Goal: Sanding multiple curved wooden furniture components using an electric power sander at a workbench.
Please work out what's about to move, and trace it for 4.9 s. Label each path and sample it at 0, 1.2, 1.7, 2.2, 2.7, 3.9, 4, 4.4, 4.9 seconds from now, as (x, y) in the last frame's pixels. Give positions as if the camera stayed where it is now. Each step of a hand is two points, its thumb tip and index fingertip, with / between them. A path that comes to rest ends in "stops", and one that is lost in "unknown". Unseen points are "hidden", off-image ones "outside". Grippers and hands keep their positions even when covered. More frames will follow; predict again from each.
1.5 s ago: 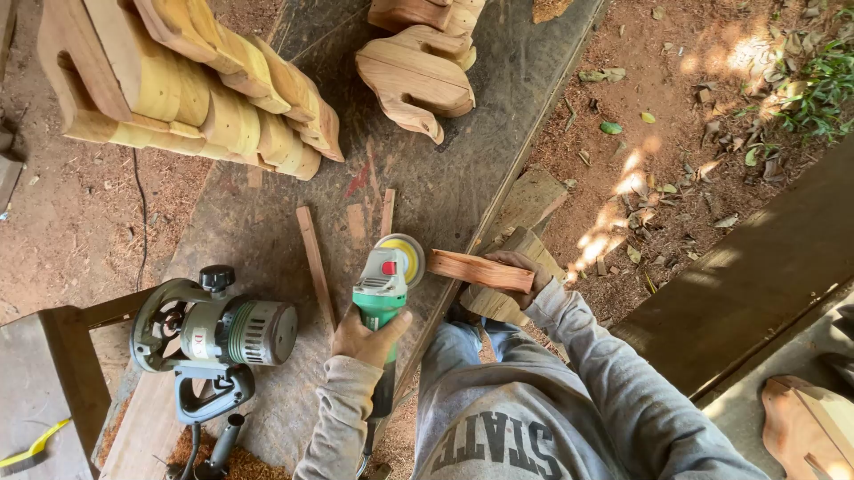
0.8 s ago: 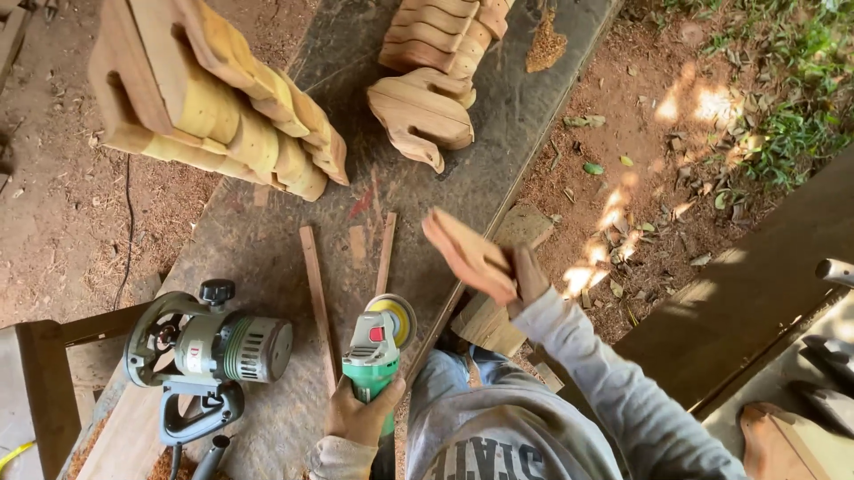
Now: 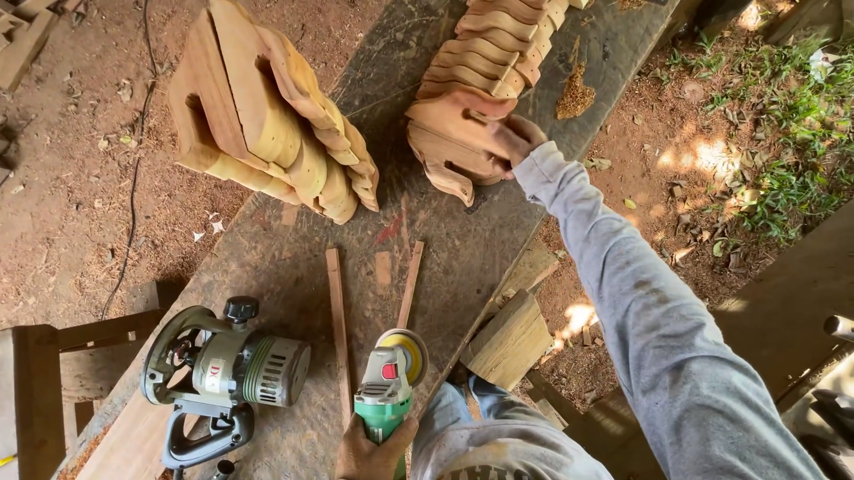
green angle grinder with yellow sanding disc: (386, 387) hidden (409, 373) (403, 388) (396, 399) (404, 380) (396, 375) (411, 380) (407, 369)
reddish curved wooden piece: (460, 120) hidden (439, 113) stops
pale yellow curved wooden piece: outside outside outside (711, 432) (448, 331) (455, 341) (454, 339) (464, 342) (469, 340)
right hand: (491, 128)/(485, 124) outside outside (707, 471)/(731, 453) (490, 357)/(474, 325) (495, 358)/(474, 332) (495, 359)/(474, 331) (499, 360)/(480, 331) (497, 361)/(483, 330)

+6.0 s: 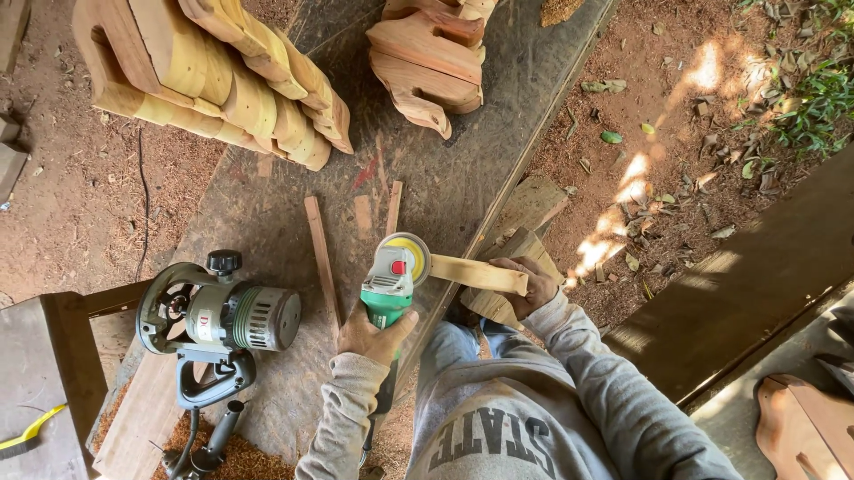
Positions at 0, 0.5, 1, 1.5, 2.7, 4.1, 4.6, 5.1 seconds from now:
green angle grinder with yellow sanding disc: (390, 284) (394, 290) (385, 287) (400, 293) (378, 316) hidden hidden (426, 307)
pale yellow curved wooden piece: (476, 275) (481, 275) (479, 275) (480, 276) (458, 185) hidden hidden (419, 72)
reddish curved wooden piece: (793, 435) (793, 435) (793, 435) (793, 435) (793, 435) (840, 431) (781, 406) (716, 360)
left hand: (419, 314)/(387, 305) (426, 320)/(399, 316) (417, 317)/(387, 311) (422, 329)/(395, 309) (403, 348)/(389, 336) unknown
right hand: (489, 284)/(493, 256) (490, 280)/(496, 257) (489, 282)/(494, 257) (492, 287)/(491, 262) (481, 191)/(503, 169) (772, 426)/(826, 439) (696, 417)/(775, 421) (702, 395)/(706, 372)

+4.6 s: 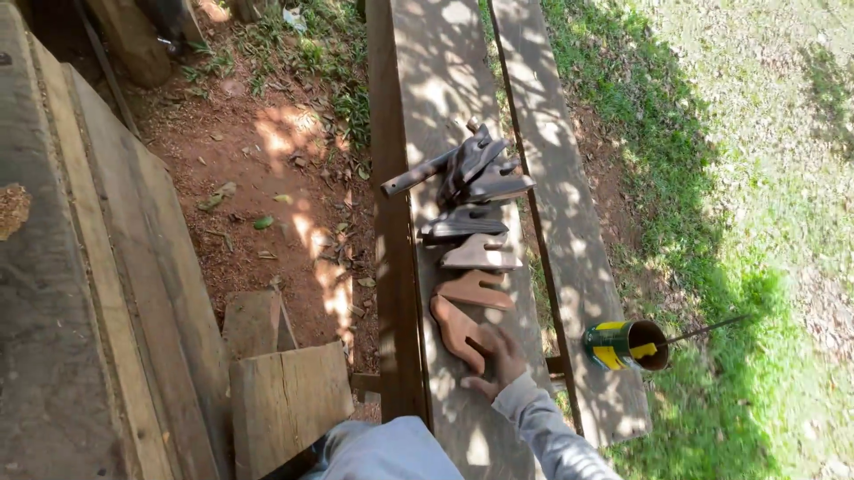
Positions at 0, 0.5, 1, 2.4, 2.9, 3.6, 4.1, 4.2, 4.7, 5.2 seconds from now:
reddish curved wooden piece: (462, 333) (396, 361) outside outside outside outside outside outside outside outside
right hand: (463, 379)/(485, 333) (434, 375)/(425, 357) outside outside outside outside outside outside/(207, 479) outside/(214, 476) outside/(215, 471)

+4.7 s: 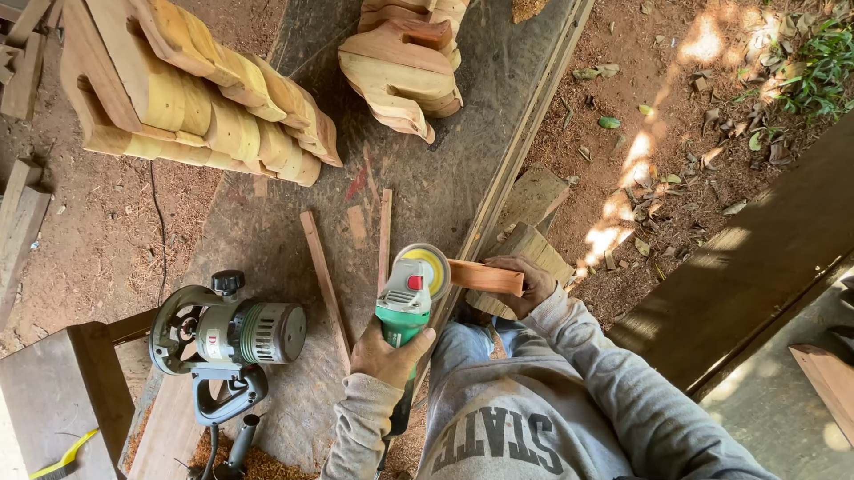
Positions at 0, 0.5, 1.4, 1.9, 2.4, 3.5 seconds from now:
green angle grinder with yellow sanding disc: (406, 301) (419, 303) (411, 293) (397, 290) (399, 295) (386, 293)
left hand: (428, 336)/(403, 314) (440, 342)/(419, 314) (432, 329)/(408, 307) (420, 324)/(390, 309) (423, 331)/(396, 308) (418, 319)/(392, 317)

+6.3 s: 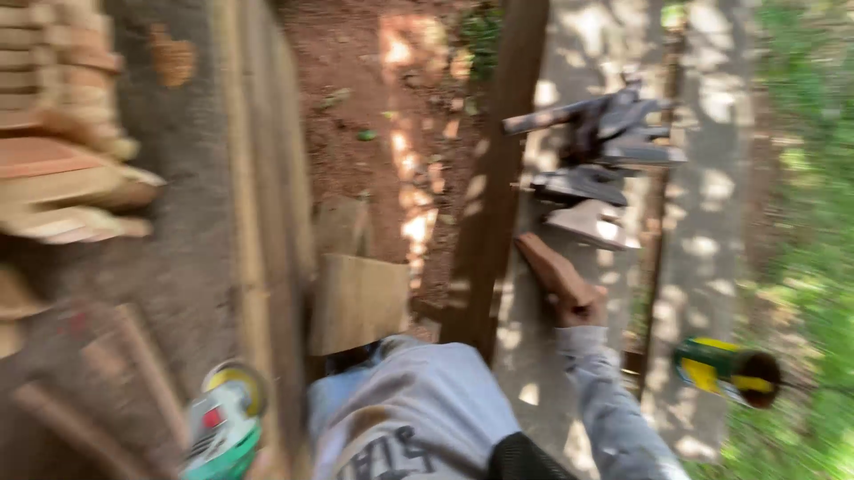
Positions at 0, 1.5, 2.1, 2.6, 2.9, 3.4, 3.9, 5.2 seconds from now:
green angle grinder with yellow sanding disc: hidden (269, 411) (235, 422) (264, 410) (276, 405) (279, 402) (273, 404) (270, 398)
reddish curved wooden piece: (555, 272) (300, 355) (290, 354) (299, 352) (278, 356) (279, 356) (305, 349) (317, 340)
right hand: (552, 305)/(565, 292) (327, 345)/(294, 335) (336, 352)/(304, 331) (324, 359)/(298, 336) (328, 352)/(299, 331) (325, 354)/(300, 329) (332, 347)/(300, 331) (341, 343)/(316, 325)

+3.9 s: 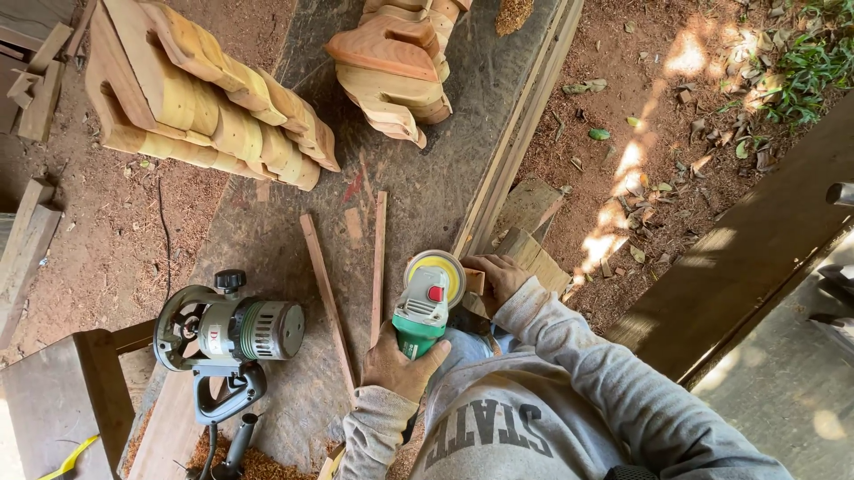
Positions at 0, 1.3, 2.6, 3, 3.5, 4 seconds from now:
green angle grinder with yellow sanding disc: (422, 309) (421, 303) (396, 290) (409, 297) (408, 296) (402, 292)
left hand: (445, 347)/(413, 323) (443, 340)/(417, 314) (424, 321)/(391, 317) (437, 330)/(416, 316) (429, 331)/(414, 312) (430, 323)/(398, 319)
right hand: (481, 291)/(464, 262) (486, 290)/(476, 264) stops

